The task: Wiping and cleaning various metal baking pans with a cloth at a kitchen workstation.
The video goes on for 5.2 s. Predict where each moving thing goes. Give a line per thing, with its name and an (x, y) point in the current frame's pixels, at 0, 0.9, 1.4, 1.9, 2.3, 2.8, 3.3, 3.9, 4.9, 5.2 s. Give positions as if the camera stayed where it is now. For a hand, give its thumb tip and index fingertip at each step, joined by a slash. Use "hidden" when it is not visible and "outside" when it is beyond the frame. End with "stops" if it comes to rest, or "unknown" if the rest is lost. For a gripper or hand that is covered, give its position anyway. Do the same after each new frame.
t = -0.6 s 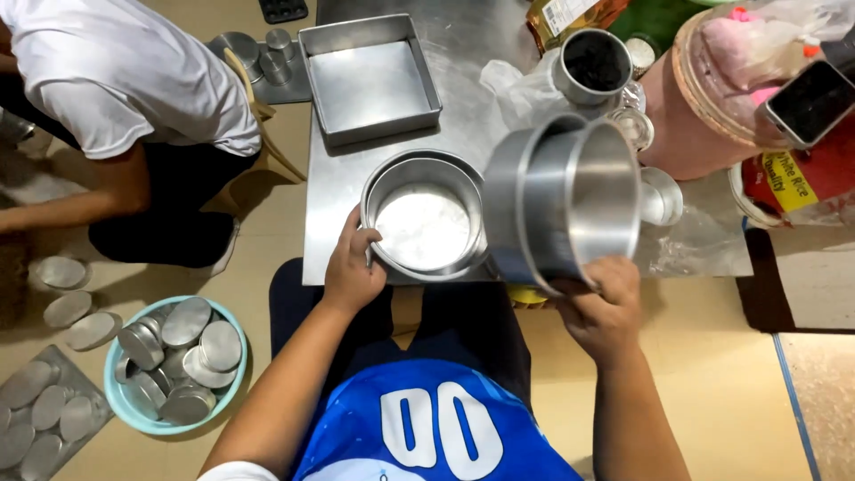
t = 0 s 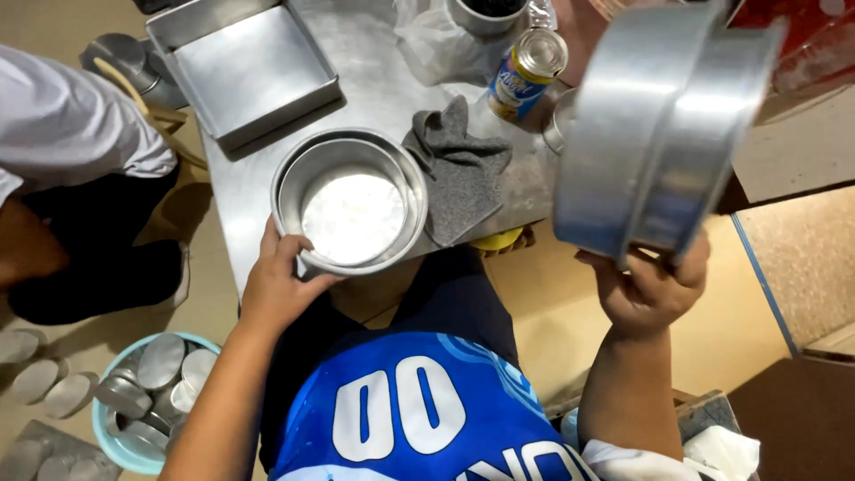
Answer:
smaller nested round metal pans: (349, 203) (826, 188) outside outside (792, 75) outside outside outside outside outside
larger nested round metal pans: (661, 131) outside outside (791, 385) (812, 238) (759, 67) outside outside outside outside
left hand: (339, 279)/(304, 242) (633, 247)/(611, 210) outside (794, 161)/(779, 177) (713, 113)/(707, 129) (686, 6)/(676, 19) outside outside outside outside
right hand: (572, 251)/(605, 241) outside unknown

